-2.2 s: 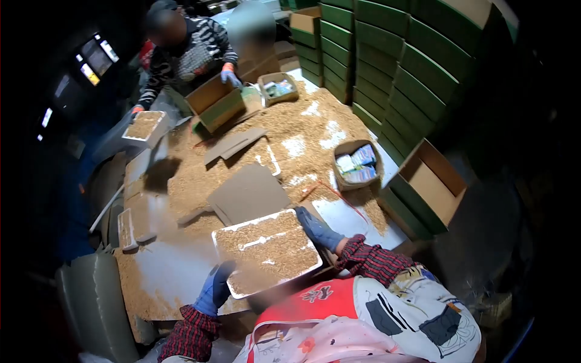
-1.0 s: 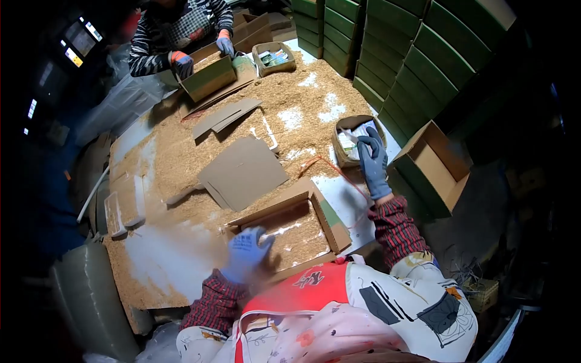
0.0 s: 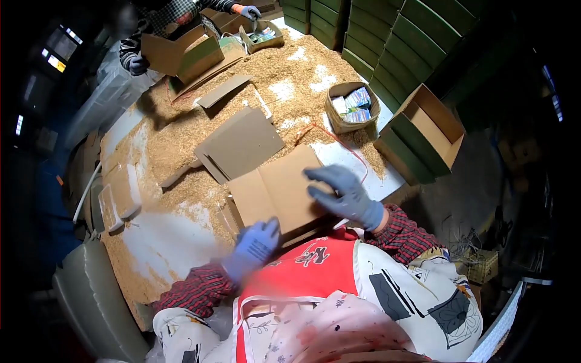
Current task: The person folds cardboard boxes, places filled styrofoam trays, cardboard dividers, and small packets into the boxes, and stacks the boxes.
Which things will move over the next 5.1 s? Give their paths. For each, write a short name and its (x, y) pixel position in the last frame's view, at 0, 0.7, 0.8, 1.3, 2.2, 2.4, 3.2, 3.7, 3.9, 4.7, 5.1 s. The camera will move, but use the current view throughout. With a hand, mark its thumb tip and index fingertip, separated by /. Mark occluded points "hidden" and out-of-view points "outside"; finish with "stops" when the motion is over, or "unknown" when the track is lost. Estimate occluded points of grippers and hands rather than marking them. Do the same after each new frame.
green and brown cardboard box: (283, 218) (294, 199) (294, 204) (474, 143) (435, 115) stops
green and brown cardboard box: (336, 180) (336, 180) (336, 180) (336, 180) (296, 198) (282, 205) (298, 199) (291, 214) (288, 206) (290, 202) (280, 197)
cardboard divider sheet: (281, 193) (295, 201) (299, 205) (474, 145) (439, 116) hidden hidden hidden hidden hidden hidden
left hand: (267, 237)/(272, 229) (254, 212)/(249, 207) (259, 208)/(252, 203) (393, 127)/(383, 103) (263, 232)/(242, 221) (265, 230)/(244, 222) (218, 225)/(236, 218) (294, 225)/(288, 199) (267, 206)/(272, 188) (307, 188)/(306, 176) (302, 190)/(303, 178)
right hand: (315, 194)/(311, 174) (305, 191)/(318, 173) (307, 192)/(318, 174) (493, 173)/(496, 165) (357, 194)/(362, 181) (317, 185)/(329, 166) (346, 133)/(343, 124) (320, 151)/(329, 134) (315, 151)/(327, 128) (331, 193)/(330, 160) (330, 197)/(333, 163)

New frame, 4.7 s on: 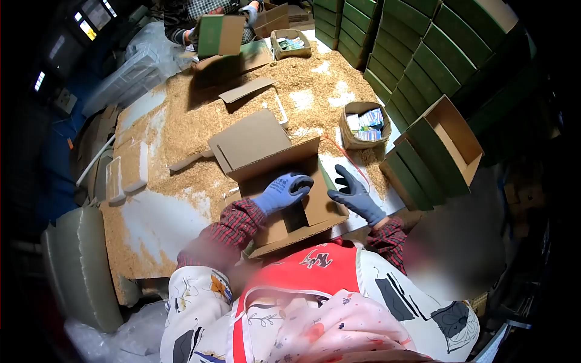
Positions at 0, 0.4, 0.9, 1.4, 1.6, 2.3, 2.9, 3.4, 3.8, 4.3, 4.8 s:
green and brown cardboard box: (289, 200) (283, 194) (262, 182) (278, 207) (280, 208) (286, 212) (288, 209) (289, 207) (298, 197) (294, 223) (279, 209)
filled styrofoam tray: (188, 141) (188, 141) (188, 141) (177, 141) (176, 153) (172, 219) (177, 213) (173, 199) (240, 208) (281, 200) (283, 209)
left hand: (308, 193)/(310, 182) (303, 193)/(306, 182) (218, 177)/(231, 168) (192, 165)/(183, 157) (186, 178)/(179, 176) (195, 175)/(181, 166) (165, 230)/(166, 229) (164, 218)/(173, 210) (201, 232)/(202, 216) (244, 209)/(242, 200) (266, 218)/(243, 207)
right hand: (330, 201)/(335, 170) (328, 204)/(337, 173) (319, 171)/(313, 141) (308, 174)/(310, 156) (311, 175)/(311, 157) (313, 174)/(312, 158) (315, 174)/(316, 158) (312, 172)/(321, 157) (306, 161)/(306, 157) (312, 155)/(306, 159) (353, 119)/(360, 111)

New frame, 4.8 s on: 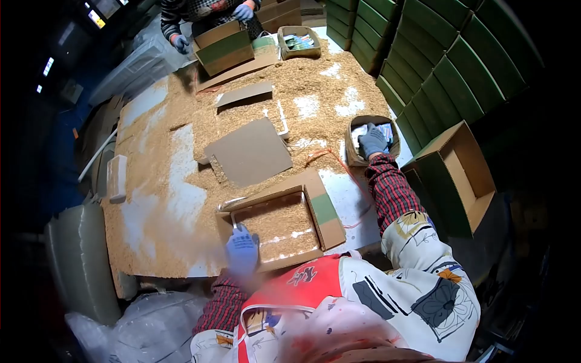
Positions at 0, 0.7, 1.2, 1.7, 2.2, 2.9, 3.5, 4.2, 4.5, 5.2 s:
green and brown cardboard box: (272, 229) (271, 228) (271, 228) (271, 228) (273, 230) (510, 201) (473, 161) stops
green and brown cardboard box: (318, 209) (318, 209) (318, 209) (318, 209) (318, 209) (318, 209) (289, 224) (295, 210) (273, 224) (288, 238)
small printed packet: (372, 138) (282, 209) (263, 228) hidden hidden hidden hidden hidden hidden hidden
cardboard divider sheet: (250, 152) (257, 152) (249, 177) (269, 235) (275, 232) (502, 202) (475, 156) hidden hidden hidden
left hand: (258, 236)/(236, 224) (237, 164)/(230, 137) (223, 211)/(228, 200) (255, 252)/(255, 239) (247, 228)/(237, 223) (423, 169)/(423, 130) (280, 242)/(260, 221) (229, 237)/(220, 233) (223, 241)/(215, 221) (283, 266)/(281, 238)
right hand: (360, 133)/(369, 124) (303, 221)/(301, 200) (320, 215)/(333, 192) (287, 235)/(289, 220) (288, 223)/(309, 199) (512, 247)/(514, 233) (415, 241)/(415, 233) (362, 182)/(361, 170) (361, 173)/(357, 158) (323, 184)/(344, 164)

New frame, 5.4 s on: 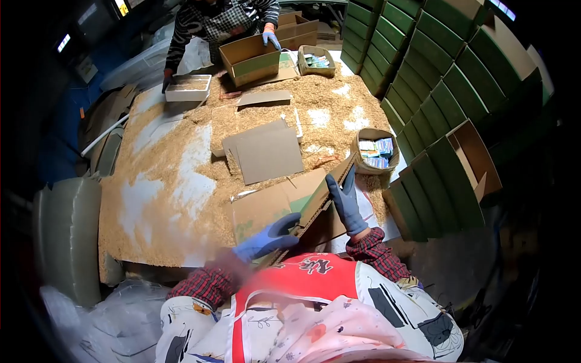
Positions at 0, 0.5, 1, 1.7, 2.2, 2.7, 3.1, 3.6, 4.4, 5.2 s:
green and brown cardboard box: (313, 207) (293, 209) (285, 212) (291, 211) (294, 211) (291, 208) (293, 209) (291, 208) (292, 210) (309, 225)
filled styrofoam tray: (231, 127) (231, 127) (231, 127) (231, 127) (231, 124) (195, 190) (204, 180) (220, 172) (216, 167) (290, 208)
left hand: (295, 237)/(298, 219) (265, 188)/(254, 173) (283, 214)/(291, 200) (235, 168)/(228, 165) (237, 152)/(233, 136) (177, 197)/(172, 202) (177, 189)/(183, 187) (198, 182)/(199, 179) (183, 184)/(197, 178) (262, 210)/(256, 200)
right hand: (328, 180)/(350, 165) (304, 214)/(309, 191) (322, 211)/(334, 192) (328, 180)/(332, 168) (328, 186)/(332, 178) (327, 182)/(328, 176) (328, 182)/(330, 178) (327, 180)/(330, 177) (312, 174)/(324, 167) (338, 154)/(336, 158)

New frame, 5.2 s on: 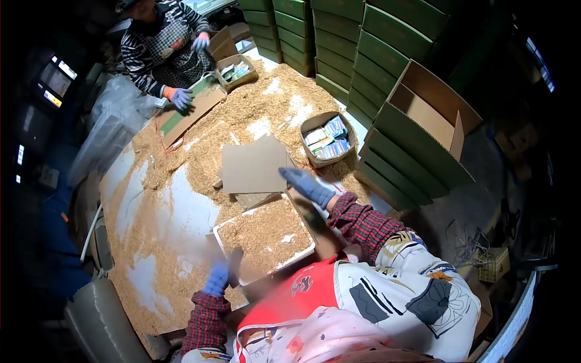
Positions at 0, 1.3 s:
green and brown cardboard box: (286, 250) (258, 241)
left hand: (238, 255)/(230, 245) (217, 202)/(217, 197)
right hand: (283, 169)/(286, 170) (319, 213)/(323, 197)

